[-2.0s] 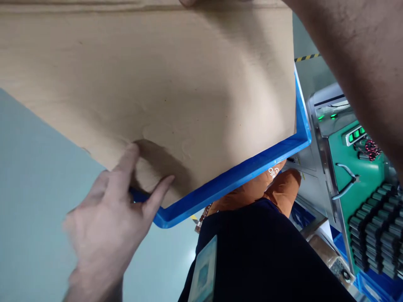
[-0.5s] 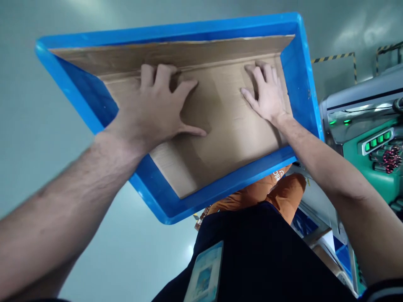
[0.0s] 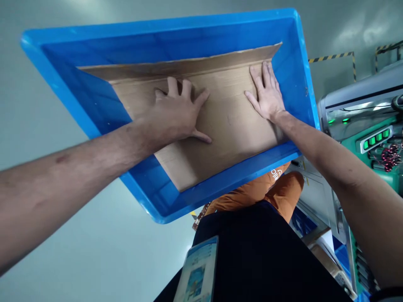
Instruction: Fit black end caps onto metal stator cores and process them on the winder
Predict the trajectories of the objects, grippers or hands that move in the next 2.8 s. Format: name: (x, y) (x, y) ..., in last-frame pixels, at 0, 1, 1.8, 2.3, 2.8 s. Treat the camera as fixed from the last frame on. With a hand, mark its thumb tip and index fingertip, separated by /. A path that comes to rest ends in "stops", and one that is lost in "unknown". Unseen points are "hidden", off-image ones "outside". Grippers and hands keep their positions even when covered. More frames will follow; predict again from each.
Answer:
brown cardboard sheet: (201, 113) (196, 108) (204, 115) (225, 113) (230, 108)
left hand: (220, 127)/(203, 88) (265, 148)/(265, 129) (267, 150)/(270, 131) (265, 147)/(270, 132) (263, 147)/(266, 134)
right hand: (244, 93)/(250, 68) (261, 151)/(270, 126) (246, 87)/(255, 67) (171, 124)/(152, 102) (154, 111)/(134, 110)

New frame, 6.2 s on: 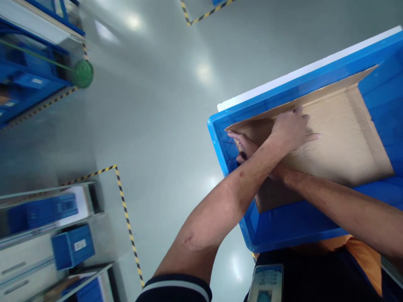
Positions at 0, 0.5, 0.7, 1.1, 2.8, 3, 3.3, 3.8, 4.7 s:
brown cardboard sheet: (312, 144) (312, 143) (313, 143) (313, 143) (288, 157) (282, 157) (279, 151) (283, 147) (293, 144)
blue plastic bin: (318, 149) (318, 149) (318, 149) (318, 149) (318, 149) (318, 149) (318, 149) (309, 167) outside
left hand: (318, 134)/(305, 122) (319, 134)/(304, 123) (319, 136)/(304, 122) (323, 143)/(304, 124) (307, 112)/(296, 110) (306, 110)/(293, 107) (303, 115)/(290, 106) (305, 124)/(292, 106) (317, 151)/(311, 129)
right hand: (227, 156)/(223, 136) (235, 150)/(228, 135) (237, 152)/(227, 136) (237, 153)/(228, 131) unknown

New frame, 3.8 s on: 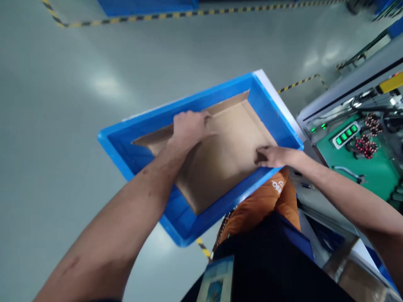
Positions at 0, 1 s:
blue plastic bin: (205, 155) (220, 160)
left hand: (222, 131)/(209, 119) (234, 149)/(229, 134)
right hand: (253, 161)/(254, 151) (271, 192)/(270, 183)

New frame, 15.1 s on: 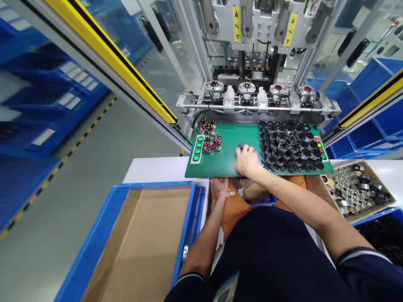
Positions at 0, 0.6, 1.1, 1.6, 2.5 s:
copper-wound stator core: (215, 86) (215, 86) (216, 88) (210, 74) (214, 147)
right hand: (235, 164)/(237, 154) (251, 93)/(247, 86) (242, 98)/(247, 96) (242, 88)/(246, 85) unknown

